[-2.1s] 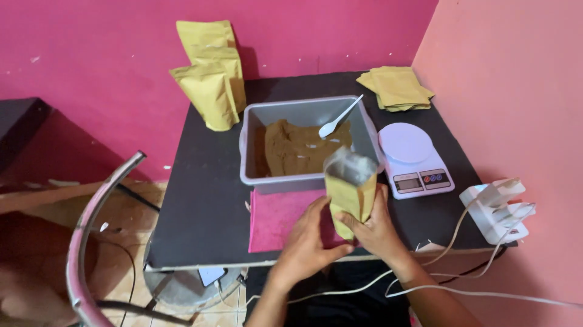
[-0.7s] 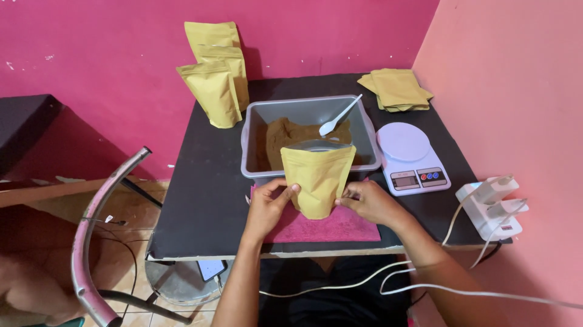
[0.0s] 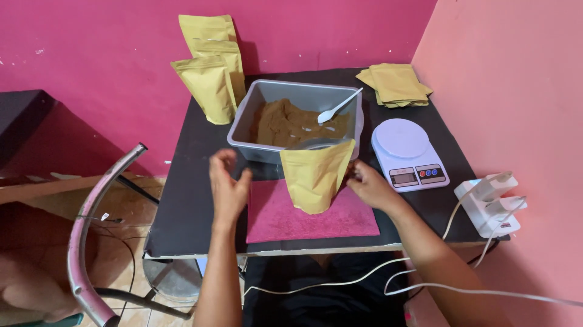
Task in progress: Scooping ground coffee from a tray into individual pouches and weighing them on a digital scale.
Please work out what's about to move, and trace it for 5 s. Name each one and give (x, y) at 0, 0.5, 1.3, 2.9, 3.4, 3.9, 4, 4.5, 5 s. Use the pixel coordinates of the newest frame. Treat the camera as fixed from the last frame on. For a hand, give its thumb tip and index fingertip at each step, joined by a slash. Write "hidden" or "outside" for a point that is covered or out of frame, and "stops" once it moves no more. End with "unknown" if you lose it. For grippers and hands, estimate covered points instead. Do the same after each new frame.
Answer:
open yellow pouch: (315, 176) (317, 178) (320, 177) (344, 208) (338, 204) (329, 198) (330, 197) (330, 189) (333, 188)
left hand: (246, 172)/(234, 157) (280, 190)/(242, 161) (228, 152)/(200, 142) (195, 122)/(180, 122) (196, 123)/(182, 123) (175, 122)/(168, 126) (164, 124)/(159, 126) (177, 133)/(177, 146) (178, 134)/(178, 148)
right hand: (347, 183)/(339, 169) (341, 175)/(333, 157) (334, 182)/(337, 185) (336, 251)/(327, 249) unknown

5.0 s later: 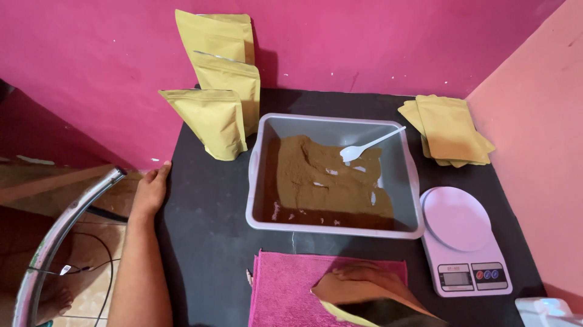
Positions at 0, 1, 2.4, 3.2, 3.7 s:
open yellow pouch: (369, 299) (371, 296) (364, 301) (398, 306) (400, 300)
left hand: (168, 162)/(166, 172) (170, 161)/(165, 170) (246, 182)/(235, 180) stops
right hand: (408, 305)/(354, 275) (387, 291)/(348, 277) (348, 306)/(338, 286) (374, 316)/(362, 274) (395, 277)/(413, 285)

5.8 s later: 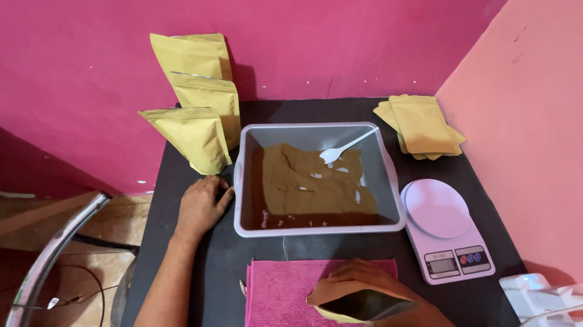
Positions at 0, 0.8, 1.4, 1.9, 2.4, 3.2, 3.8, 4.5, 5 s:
open yellow pouch: (357, 300) (391, 299) (364, 298) (366, 293) (376, 296) (376, 280) (395, 281) (357, 283) (357, 286)
pink cloth: (320, 298) (320, 298) (320, 298) (320, 298) (320, 298) (322, 279) stops
right hand: (356, 311)/(332, 282) (359, 306)/(345, 272) (352, 318)/(339, 279) (349, 310)/(341, 279) (350, 315)/(340, 280) (349, 302)/(338, 258) (348, 303)/(341, 260) (335, 310)/(314, 280) (332, 302)/(316, 281)

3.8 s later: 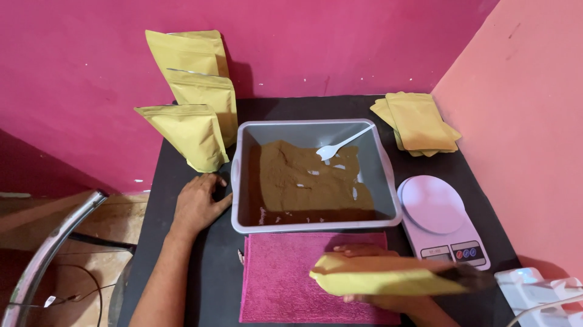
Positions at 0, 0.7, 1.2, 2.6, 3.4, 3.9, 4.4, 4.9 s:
open yellow pouch: (390, 276) (353, 280) (352, 282) (351, 286) (381, 286) (383, 282) (382, 281) (377, 280)
right hand: (344, 299)/(337, 257) (332, 307)/(310, 277) (328, 299)/(312, 279) (338, 294)/(319, 276) (356, 280)/(336, 268) (318, 283)/(329, 284) (322, 284)/(331, 276) (318, 278)/(332, 274)

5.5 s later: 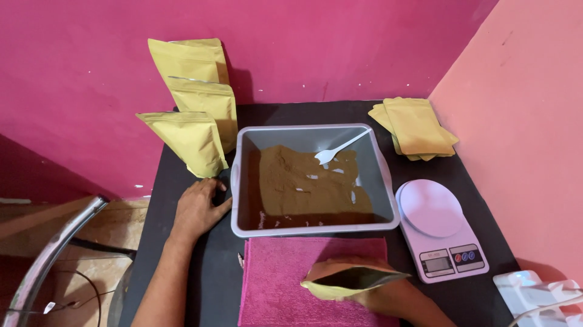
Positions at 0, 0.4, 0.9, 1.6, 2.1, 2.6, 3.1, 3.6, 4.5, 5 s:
right hand: (333, 293)/(310, 275) (337, 270)/(313, 263) (325, 286)/(317, 287) (344, 294)/(325, 269) (336, 287)/(323, 277) (343, 289)/(322, 277) (345, 281)/(327, 280) (348, 290)/(338, 274) (336, 293)/(322, 278) (335, 290)/(318, 275)

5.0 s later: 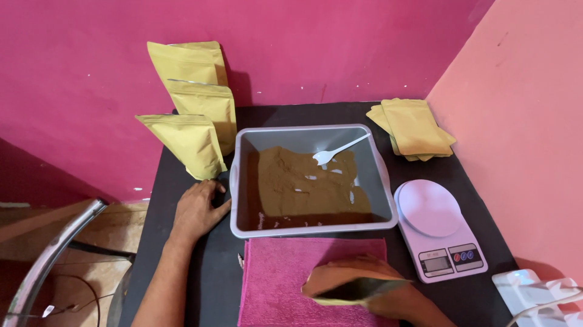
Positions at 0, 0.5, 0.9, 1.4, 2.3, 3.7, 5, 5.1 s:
right hand: (334, 290)/(317, 275) (334, 286)/(322, 276) (329, 289)/(311, 281) (328, 293)/(311, 280) (334, 291)/(318, 273) (338, 296)/(318, 274) (339, 301)/(329, 271) (341, 295)/(329, 273)

